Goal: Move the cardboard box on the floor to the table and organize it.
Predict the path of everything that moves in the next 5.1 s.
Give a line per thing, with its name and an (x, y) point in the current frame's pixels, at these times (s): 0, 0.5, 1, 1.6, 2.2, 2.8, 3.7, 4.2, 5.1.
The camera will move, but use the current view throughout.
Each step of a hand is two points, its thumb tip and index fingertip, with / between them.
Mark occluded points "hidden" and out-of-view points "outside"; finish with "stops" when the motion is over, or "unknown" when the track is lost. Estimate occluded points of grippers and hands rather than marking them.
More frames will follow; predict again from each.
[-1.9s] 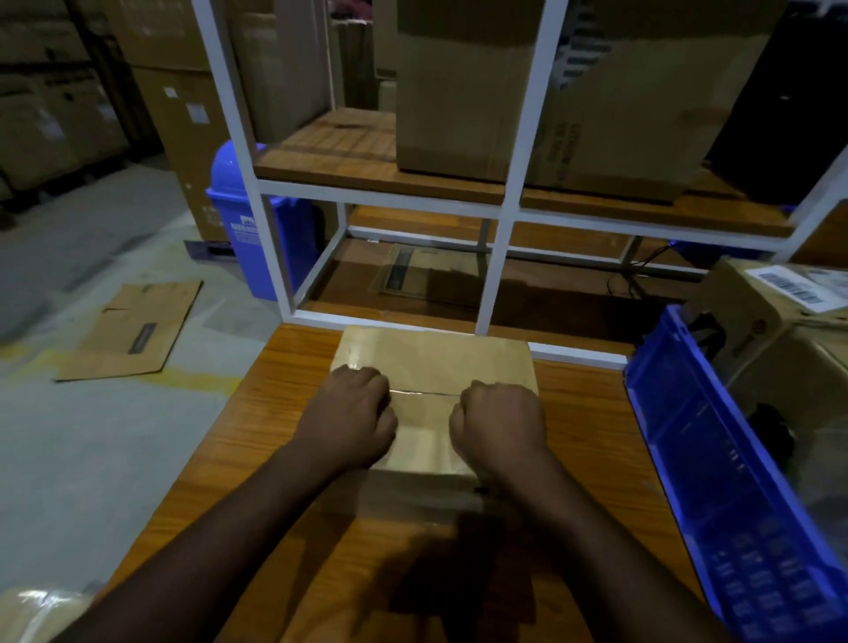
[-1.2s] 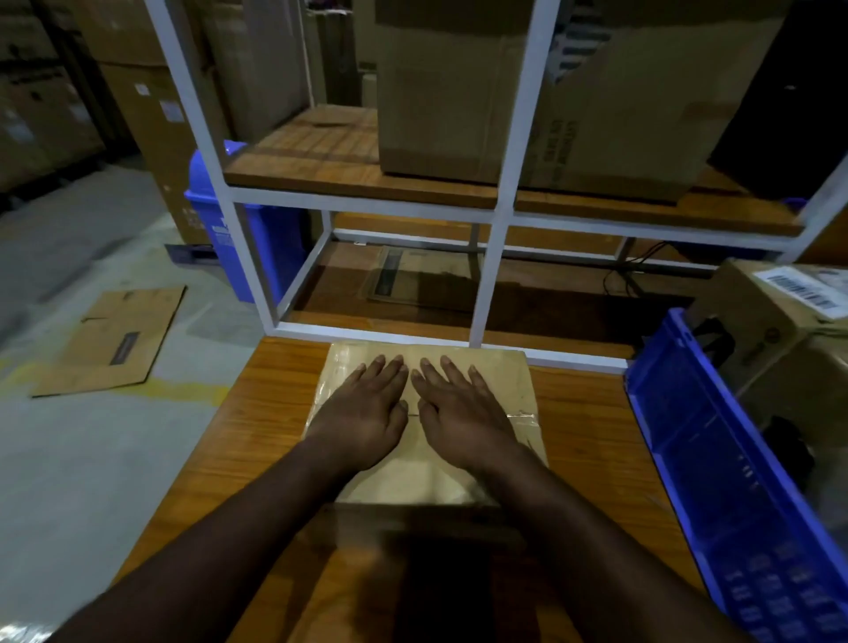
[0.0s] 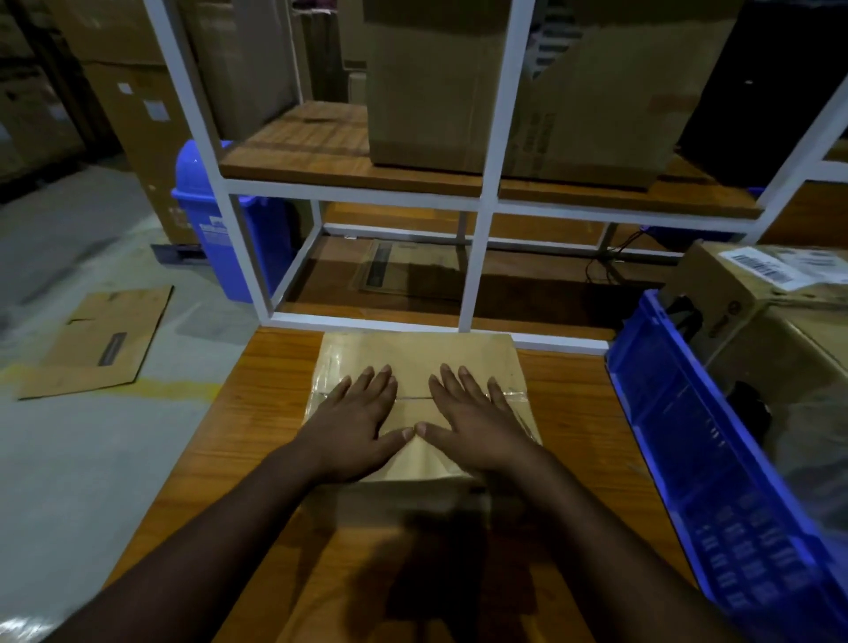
brown PICO cardboard box with labels: (417, 424) (419, 422) (417, 428) (425, 427) (418, 399) (419, 383) (406, 372) (406, 380) (408, 381)
left hand: (411, 427)/(394, 374) (404, 439)/(400, 398) (401, 418)/(390, 374) (393, 401)/(384, 367) (345, 363)/(312, 328) (383, 298)/(378, 268) (392, 273)/(393, 254) (394, 301)/(397, 284) (381, 383)/(391, 352)
right hand: (417, 421)/(430, 372) (426, 444)/(412, 423) (458, 407)/(466, 374) (481, 392)/(507, 360) (509, 366)/(509, 364) (431, 298)/(473, 256) (406, 272)/(404, 257) (421, 298)/(407, 292) (434, 377)/(422, 357)

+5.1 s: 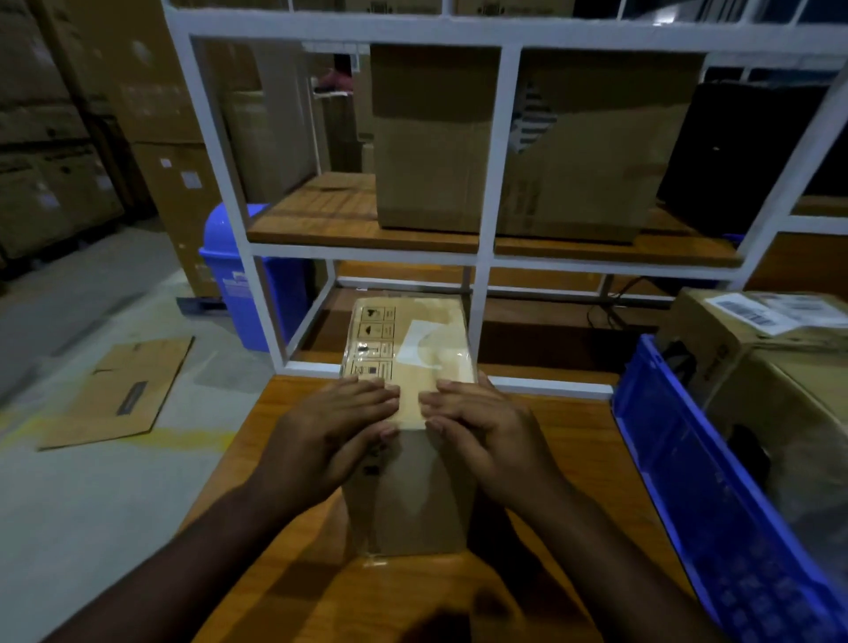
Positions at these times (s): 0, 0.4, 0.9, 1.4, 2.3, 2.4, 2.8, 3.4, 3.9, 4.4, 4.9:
brown PICO cardboard box with labels: (409, 424) (411, 428) (413, 440) (411, 468) (420, 461) (419, 460) (421, 450) (424, 442) (427, 444) (449, 415) (463, 433)
left hand: (384, 427)/(394, 397) (390, 444)/(391, 393) (375, 334)/(325, 275) (406, 374)/(405, 350) (410, 391)/(414, 361) (406, 407)/(414, 377) (408, 423)/(420, 397) (416, 450)/(423, 420) (403, 491)/(360, 410) (424, 331)/(396, 285) (451, 340)/(461, 315)
right hand: (433, 420)/(422, 402) (444, 434)/(448, 385) (450, 368)/(489, 294) (441, 372)/(443, 353) (421, 388)/(419, 365) (428, 408)/(427, 386) (433, 423)/(430, 409) (441, 447)/(431, 429) (468, 489)/(493, 426) (465, 349)/(506, 278) (472, 337)/(464, 318)

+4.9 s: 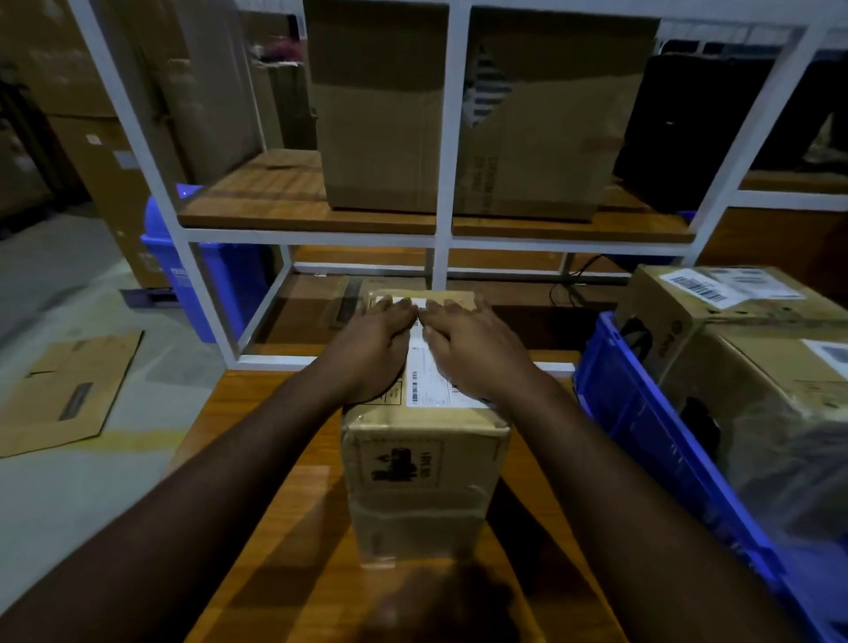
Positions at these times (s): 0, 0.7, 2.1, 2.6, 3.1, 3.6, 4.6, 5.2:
brown PICO cardboard box with labels: (423, 424) (421, 428) (429, 436) (421, 455) (415, 457) (418, 458) (421, 466) (421, 434)
left hand: (407, 327)/(418, 300) (408, 350)/(414, 328) (395, 450)/(396, 396) (387, 346)/(350, 280) (394, 353)/(385, 319) (399, 356)/(401, 334) (398, 427)/(411, 395) (403, 428)/(413, 395)
right hand: (429, 324)/(421, 304) (427, 350)/(427, 334) (476, 443)/(492, 384) (453, 361)/(509, 292) (423, 350)/(427, 320) (408, 356)/(413, 333) (440, 420)/(432, 391) (453, 430)/(437, 397)

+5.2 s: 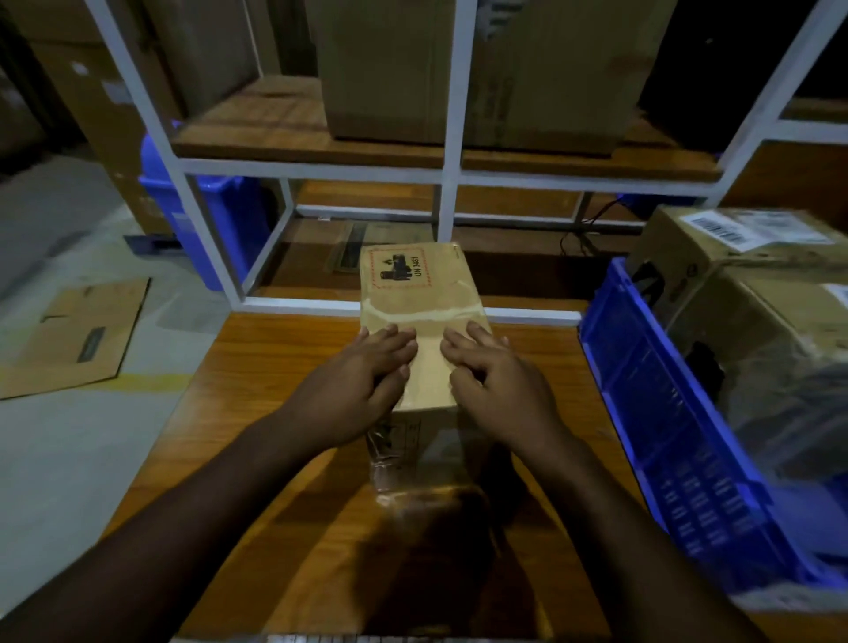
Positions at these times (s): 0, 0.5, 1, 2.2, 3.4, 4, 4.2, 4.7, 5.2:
brown PICO cardboard box with labels: (424, 369) (424, 359) (420, 363) (447, 338) (448, 341) (449, 344) (445, 337) (422, 404) (415, 402)
left hand: (406, 361)/(416, 331) (412, 430)/(419, 382) (395, 401)/(359, 330) (434, 256)/(434, 234) (432, 354)/(429, 307) (429, 371)/(426, 310) (414, 369)/(363, 285) (421, 300)/(404, 262) (399, 298)/(406, 279)
right hand: (455, 365)/(441, 334) (469, 412)/(447, 394) (466, 398)/(499, 343) (465, 249)/(458, 234) (464, 346)/(460, 317) (476, 369)/(494, 307) (476, 367)/(534, 302) (442, 298)/(455, 275) (419, 295)/(418, 280)

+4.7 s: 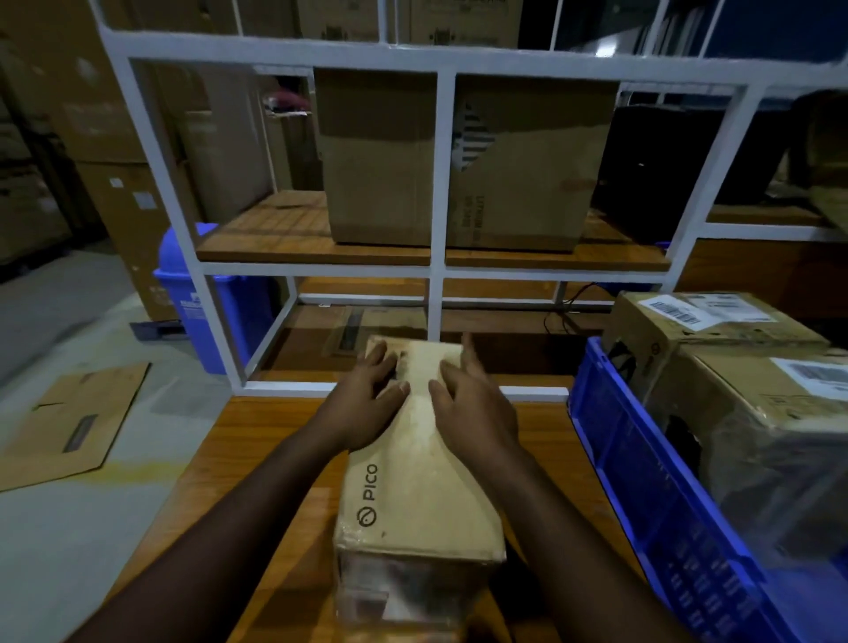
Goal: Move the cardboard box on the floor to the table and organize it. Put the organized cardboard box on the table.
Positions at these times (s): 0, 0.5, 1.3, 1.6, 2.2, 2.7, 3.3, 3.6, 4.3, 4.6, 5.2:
brown PICO cardboard box with labels: (415, 484) (408, 483) (408, 480) (405, 477) (464, 483) (444, 462) (477, 453) (500, 434) (513, 418) (517, 419) (505, 424)
left hand: (411, 382)/(396, 347) (392, 380)/(398, 362) (394, 450)/(404, 415) (378, 454)/(388, 416) (396, 482)/(387, 495) (407, 422)/(374, 390) (413, 413)/(386, 398) (435, 476)/(405, 417) (457, 451)/(451, 399) (457, 451)/(443, 399) outside
right hand: (431, 379)/(442, 358) (410, 377)/(409, 363) (421, 446)/(413, 428) (402, 515)/(397, 486) (534, 537)/(560, 467) (541, 487)/(546, 489) (505, 519)/(556, 475) (582, 463)/(602, 436) (584, 459)/(601, 421) (578, 474)/(613, 417) outside

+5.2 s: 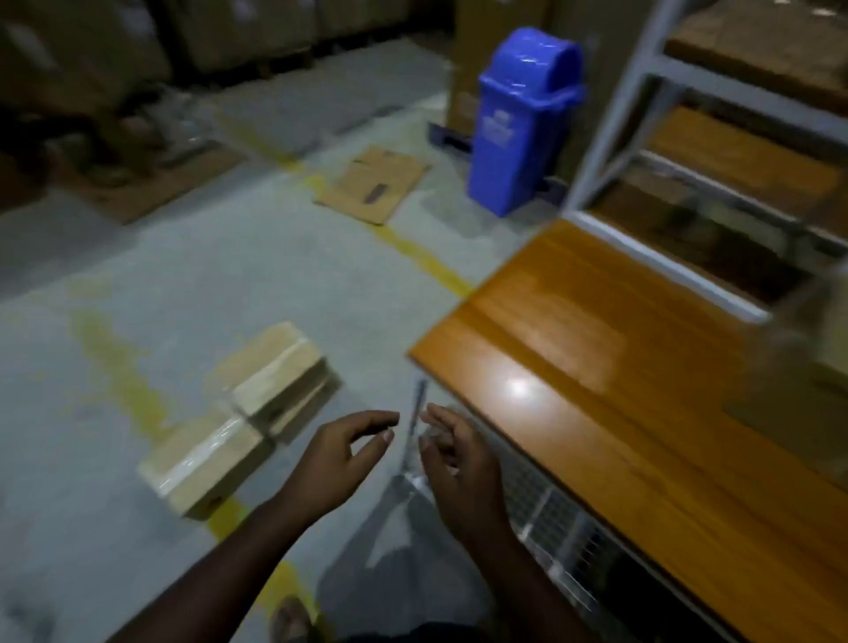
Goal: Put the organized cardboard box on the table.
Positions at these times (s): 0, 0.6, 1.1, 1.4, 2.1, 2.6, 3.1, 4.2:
cardboard box with shiny clear tape: (270, 371) (270, 371) (265, 365) (266, 372) (237, 296) (559, 378) (610, 358) (627, 329)
left hand: (392, 429)/(401, 417) (188, 375)/(196, 367) (253, 359)/(241, 375) (245, 372)/(241, 374) (104, 303)/(91, 268) (446, 332)/(452, 289) (564, 300)/(556, 255) (620, 297)/(630, 269)
right hand: (423, 438)/(427, 405) (235, 342)/(236, 336) (281, 343)/(304, 329) (282, 349)/(305, 345) (268, 315)/(309, 295) (635, 464)/(704, 466) (695, 395)/(767, 370) (652, 310)/(660, 290)

